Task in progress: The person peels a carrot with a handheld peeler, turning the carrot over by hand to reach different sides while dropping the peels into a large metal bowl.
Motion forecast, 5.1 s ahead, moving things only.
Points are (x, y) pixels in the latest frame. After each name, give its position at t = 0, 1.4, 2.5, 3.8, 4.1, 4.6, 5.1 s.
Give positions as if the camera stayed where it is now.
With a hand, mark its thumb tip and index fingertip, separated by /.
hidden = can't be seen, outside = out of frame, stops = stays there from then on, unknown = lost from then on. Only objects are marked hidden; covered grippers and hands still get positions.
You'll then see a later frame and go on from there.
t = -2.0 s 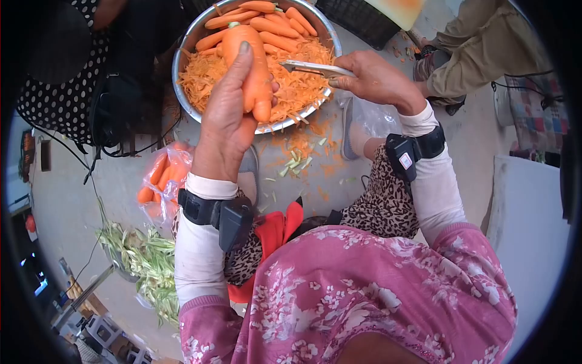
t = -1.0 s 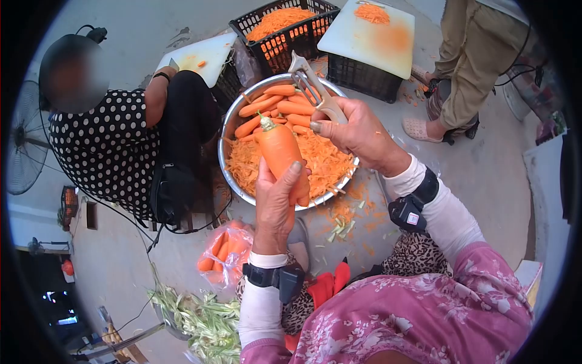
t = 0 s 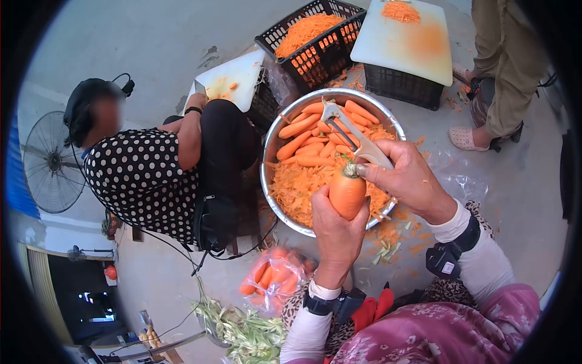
large forked carrot: (347, 193) (338, 171) (338, 184) (356, 190) (354, 188) (365, 188) (384, 159)
handheld vegetable peeler: (357, 138) (340, 120) (342, 134) (345, 136) (350, 129) (364, 127) (385, 97)
left hand: (365, 200)/(333, 187) (355, 179)/(328, 165) (346, 194)/(323, 174) (368, 203)/(347, 193) (365, 200)/(345, 190) (369, 208)/(347, 197) (378, 195)/(360, 181)
right hand: (362, 169)/(358, 163) (348, 149)/(345, 147) (347, 165)/(348, 157) (353, 161)/(354, 158) (355, 156)/(354, 152) (372, 151)/(369, 146) (394, 117)/(391, 117)

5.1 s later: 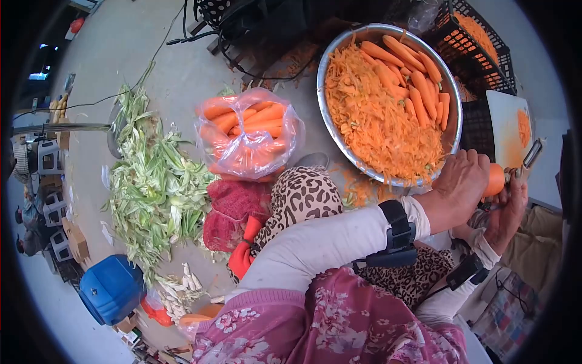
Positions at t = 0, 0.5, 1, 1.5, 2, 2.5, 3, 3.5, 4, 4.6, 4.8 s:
large forked carrot: (491, 180) (484, 178) (487, 176) (477, 151) (478, 156) (476, 154) (489, 144) (485, 141) (484, 145) (485, 144) (489, 147)
handheld vegetable peeler: (526, 166) (525, 161) (530, 169) (529, 177) (519, 171) (510, 165) (506, 162) (502, 165) (508, 165) (511, 164) (513, 167)
left hand: (468, 190)/(475, 169) (465, 189)/(475, 165) (463, 182)/(486, 156) (476, 176)/(480, 138) (483, 182)/(481, 144) (485, 119)/(483, 129) (498, 117)/(493, 114) (490, 111)/(486, 103) (471, 108)/(473, 112) (461, 110)/(467, 113) (472, 116)/(476, 112)
right hand: (516, 176)/(512, 171) (515, 172)/(510, 171) (520, 177)/(512, 178) (514, 190)/(512, 187) (508, 190)/(502, 184) (501, 176)/(495, 164) (502, 171)/(483, 152) (498, 164)/(478, 151) (500, 168)/(488, 153) (499, 171)/(499, 155) (504, 173)/(497, 156)

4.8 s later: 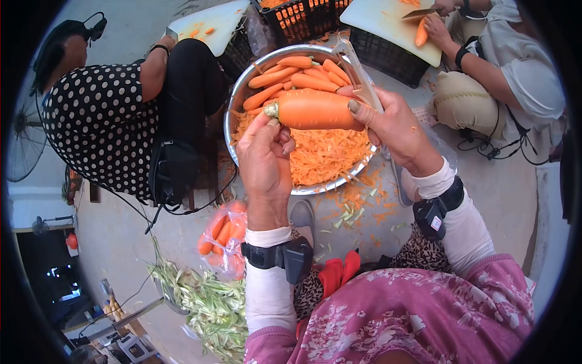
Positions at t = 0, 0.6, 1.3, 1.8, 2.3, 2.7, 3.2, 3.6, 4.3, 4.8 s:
large forked carrot: (316, 110) (306, 117) (312, 115) (312, 114) (323, 102) (315, 114) (317, 124) (323, 115) (315, 116) (307, 123)
handheld vegetable peeler: (362, 80) (353, 88) (360, 90) (353, 90) (375, 84) (363, 87) (357, 93) (372, 84) (356, 87) (340, 99)
left hand: (273, 123)/(278, 109) (260, 124)/(266, 116) (269, 120)/(268, 108) (268, 122)/(268, 113) (305, 143)/(307, 142) (248, 118)/(265, 118) (259, 122)/(266, 115) (259, 119)/(269, 126) (263, 120)/(270, 112) (259, 128)/(264, 119)
right hand: (351, 106)/(341, 95) (339, 112)/(331, 105) (348, 100)/(332, 103) (331, 135)/(332, 99) (357, 98)/(341, 99) (346, 108)/(335, 107) (346, 121)/(335, 114) (357, 111)/(343, 108) (345, 117)/(337, 110) (331, 130)/(332, 123)

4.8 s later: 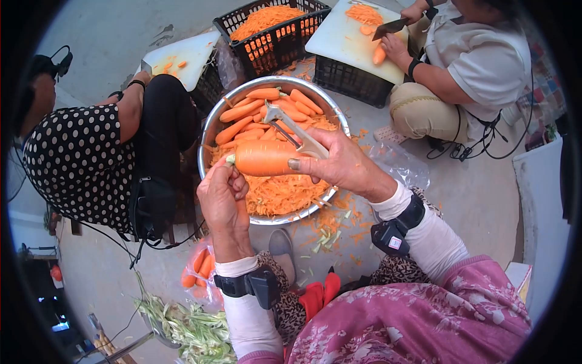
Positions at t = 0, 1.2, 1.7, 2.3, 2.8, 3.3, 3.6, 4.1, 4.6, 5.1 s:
large forked carrot: (271, 158) (268, 163) (270, 161) (279, 160) (278, 162) (267, 163) (274, 160) (275, 170) (269, 176) (269, 163)
handheld vegetable peeler: (299, 134) (303, 134) (305, 132) (316, 131) (313, 136) (301, 137) (311, 131) (308, 143) (296, 153) (312, 134)
left hand: (229, 165)/(233, 156) (222, 163)/(225, 150) (219, 156)/(228, 152) (229, 161)/(231, 150) (225, 159)/(229, 149) (217, 155)/(225, 152) (226, 155)/(232, 147) (222, 163)/(227, 154) (213, 168)/(220, 155) (216, 162)/(223, 154)
right hand: (292, 164)/(294, 156) (294, 155)/(286, 156) (293, 150)/(285, 156) (305, 147)/(293, 155) (307, 148)/(292, 163) (293, 182)/(288, 148) (303, 172)/(295, 151) (308, 177)/(292, 165) (309, 170)/(284, 176) (297, 166)/(288, 150)

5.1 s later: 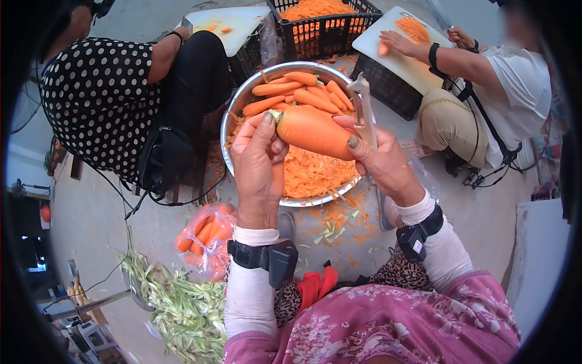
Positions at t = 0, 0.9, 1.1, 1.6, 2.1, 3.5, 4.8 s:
large forked carrot: (318, 133) (324, 135) (324, 137) (323, 145) (320, 137) (329, 126) (320, 136)
handheld vegetable peeler: (365, 116) (354, 137) (357, 129) (361, 131) (358, 127) (369, 113) (357, 131)
left hand: (266, 117)/(274, 113) (282, 122)/(287, 115) (282, 125)/(286, 117) (277, 126)/(281, 117) (276, 121)/(282, 112) (309, 157)/(318, 144) (259, 114)/(297, 113)
right hand: (348, 141)/(335, 127) (344, 165)/(344, 119) (341, 166)/(340, 120) (351, 159)/(332, 136) (337, 166)/(335, 127) (366, 148)/(335, 125) (346, 162)/(344, 119)

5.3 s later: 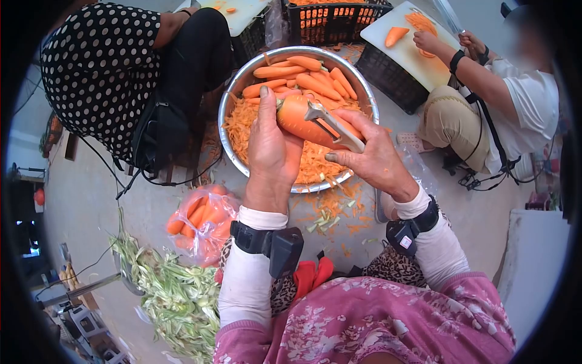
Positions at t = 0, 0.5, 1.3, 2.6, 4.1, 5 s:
large forked carrot: (315, 123) (311, 123) (319, 115) (324, 111) (324, 98) (323, 112)
handheld vegetable peeler: (336, 129) (338, 127) (342, 124) (344, 115) (351, 101) (346, 117)
left hand: (258, 90)/(294, 90) (260, 90)/(291, 89) (273, 98)/(276, 94) (281, 95)/(286, 105) (313, 103)/(315, 112) (287, 93)/(295, 86)
right hand: (329, 158)/(335, 116) (329, 154)/(333, 108) (340, 145)/(343, 102) (337, 147)/(346, 108) (336, 134)/(343, 100) (339, 145)/(346, 104)

